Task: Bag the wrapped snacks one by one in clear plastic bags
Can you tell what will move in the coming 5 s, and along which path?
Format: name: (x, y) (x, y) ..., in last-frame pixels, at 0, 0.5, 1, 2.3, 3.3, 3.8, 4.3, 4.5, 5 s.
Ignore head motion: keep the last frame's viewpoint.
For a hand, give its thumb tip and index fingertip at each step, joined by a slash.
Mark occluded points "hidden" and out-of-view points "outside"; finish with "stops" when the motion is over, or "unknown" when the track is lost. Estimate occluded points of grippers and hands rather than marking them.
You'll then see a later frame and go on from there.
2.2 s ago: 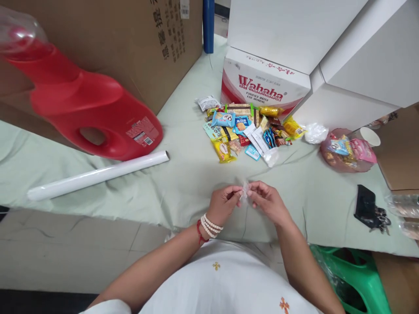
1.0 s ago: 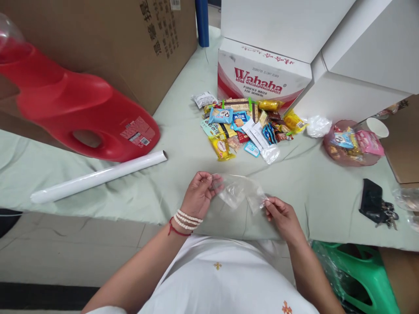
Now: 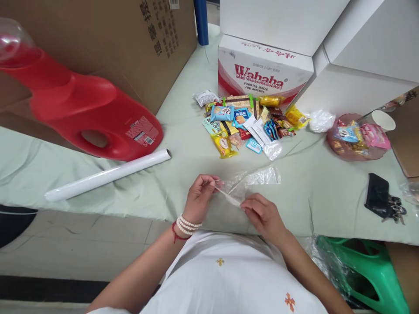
clear plastic bag: (247, 184) (247, 188) (245, 192) (260, 177) (258, 193) (254, 196) stops
white snack packets: (258, 131) (258, 131) (258, 131) (258, 131) (258, 131) (254, 127) (249, 132) (251, 132) (253, 174)
left hand: (216, 182)/(213, 183) (239, 181)/(236, 188) (230, 175)/(233, 179) (236, 175)/(237, 167) (237, 206)/(235, 177) (237, 205)/(235, 176) (236, 206)/(232, 173) (238, 206)/(229, 172) (233, 194)/(232, 175)
right hand: (246, 207)/(238, 208) (248, 224)/(241, 226) (257, 186)/(258, 190) (282, 177)/(282, 175) (296, 163)/(296, 162) (256, 138)/(265, 128) (252, 142)/(256, 129) (254, 142)/(259, 130) (260, 185)/(258, 169)

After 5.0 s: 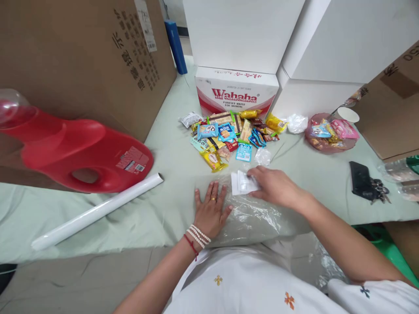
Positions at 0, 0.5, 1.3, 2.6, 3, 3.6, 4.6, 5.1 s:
clear plastic bag: (252, 208) (252, 208) (245, 203) (246, 186) (247, 188) (249, 189) (255, 191) (240, 188)
white snack packets: (244, 182) (239, 195) (246, 192) (246, 192) (249, 190) (243, 188) (252, 191) (240, 189)
left hand: (230, 205)/(226, 187) (220, 201)/(222, 185) (216, 248)/(224, 216) (220, 197)/(227, 190) (238, 192)/(245, 182) (215, 171)/(213, 165) (243, 191)/(246, 191) (242, 193)/(244, 186)
right hand: (252, 191)/(248, 176) (249, 204)/(242, 189) (277, 222)/(270, 224) (250, 168)/(248, 158) (249, 165)/(248, 167) (247, 203)/(237, 199) (271, 193)/(269, 192) (246, 183)/(241, 184)

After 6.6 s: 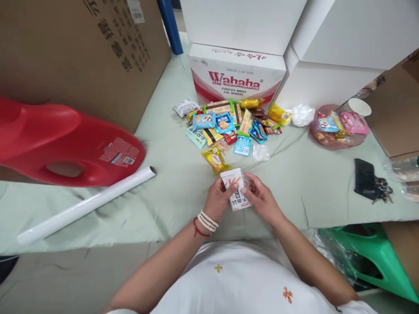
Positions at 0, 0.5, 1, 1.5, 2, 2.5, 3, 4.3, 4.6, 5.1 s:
clear plastic bag: (236, 188) (361, 133) (351, 128) (341, 123) stops
white snack packets: (236, 189) (361, 133) (351, 128) (341, 123) stops
clear plastic bag: (261, 153) (261, 153) (261, 153) (261, 153) (247, 181) (243, 187) (242, 190) (255, 189) (253, 189) (249, 194)
left hand: (240, 184)/(236, 178) (204, 208)/(202, 201) (206, 211)/(208, 206) (203, 216)/(207, 212) (240, 197)/(239, 193) (238, 197)/(242, 198) (236, 202)/(244, 202) (242, 192)/(239, 198) (244, 193)/(239, 195) (241, 203)/(236, 204)
right hand: (242, 188)/(238, 179) (359, 135)/(356, 132) unknown

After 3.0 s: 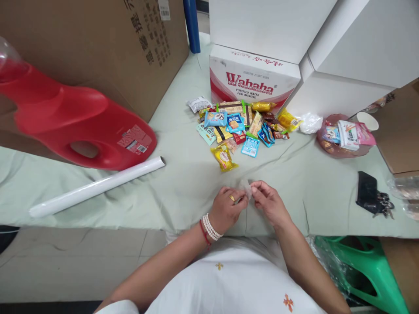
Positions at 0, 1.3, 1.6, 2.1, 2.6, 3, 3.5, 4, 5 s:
clear plastic bag: (246, 189) (260, 189) (257, 190) (252, 194) (253, 193) (257, 189) (254, 189) (240, 190) (252, 196)
left hand: (241, 199)/(248, 200) (249, 190)/(244, 196) (250, 191)/(244, 193) (247, 200)/(241, 201) (222, 195)/(218, 198) (234, 208)/(240, 210) (234, 198)/(232, 199) (224, 190)/(222, 196) (236, 187)/(230, 192)
right hand: (252, 187)/(251, 192) (266, 201)/(262, 202) (272, 197)/(270, 199) (258, 198)/(261, 189) (297, 189)/(299, 189) (247, 190)/(245, 202) (235, 198)/(240, 205) (259, 199)/(257, 201) (278, 201)/(278, 206)

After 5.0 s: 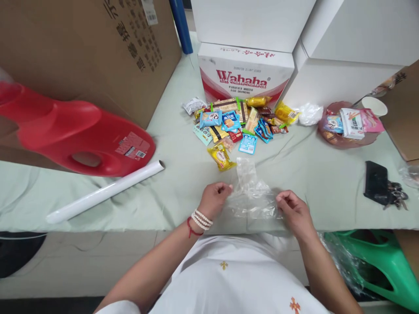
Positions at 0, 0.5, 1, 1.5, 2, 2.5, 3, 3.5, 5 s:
clear plastic bag: (252, 194) (253, 201) (238, 201) (255, 202) (253, 202) (253, 202) (253, 202) (253, 202) (245, 191)
light blue snack packet: (248, 144) (248, 144) (248, 144) (248, 144) (245, 152) (265, 141) (285, 131) (285, 153) (256, 192)
blue cracker packet: (264, 130) (264, 130) (264, 130) (264, 130) (264, 130) (262, 125) (281, 132) (285, 152) (242, 188)
left hand: (233, 186)/(228, 191) (239, 194)/(231, 200) (205, 199)/(204, 190) (230, 205)/(234, 189) (227, 200)/(230, 185) (228, 201)/(230, 186) (228, 202)/(230, 187) (230, 201)/(232, 185) (213, 190)/(213, 194)
right hand: (277, 198)/(278, 203) (254, 191)/(256, 191) (260, 177)/(263, 180) (292, 170)/(292, 176) (244, 147)/(251, 144) (264, 121)/(270, 118) (289, 134)/(286, 126) (284, 159)/(281, 150) (268, 181)/(268, 187)

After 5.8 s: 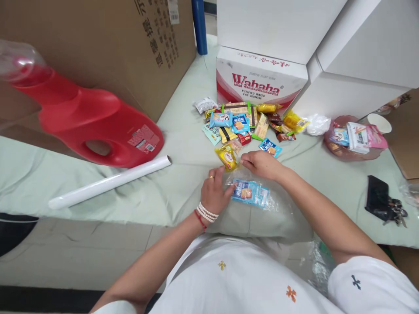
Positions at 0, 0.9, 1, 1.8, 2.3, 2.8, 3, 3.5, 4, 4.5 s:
clear plastic bag: (254, 194) (254, 190) (256, 191) (247, 182) (265, 180) (293, 177) (377, 145) (334, 134) (341, 135) hidden
light blue snack packet: (262, 196) (260, 195) (261, 196) (250, 181) (268, 180) (296, 176) (381, 144) (335, 134) (341, 135) hidden
blue cracker packet: (244, 191) (249, 186) (250, 187) (244, 182) (265, 179) (293, 177) (374, 146) (334, 134) (341, 135) hidden
left hand: (232, 181)/(225, 169) (252, 196)/(253, 185) (250, 194)/(252, 185) (232, 190)/(235, 182) (255, 183)/(250, 170) (275, 179)/(269, 180) (256, 181)/(248, 186) (236, 192)/(231, 196) (232, 192)/(232, 197) (229, 192)/(230, 197)
right hand: (242, 161)/(246, 167) (266, 200)/(264, 191) (274, 197)/(280, 189) (236, 194)/(239, 180) (273, 181)/(265, 175) (309, 175)/(306, 167) (382, 144)/(388, 134) (350, 119)/(346, 122) (351, 101)/(348, 103) (330, 122)/(327, 121)

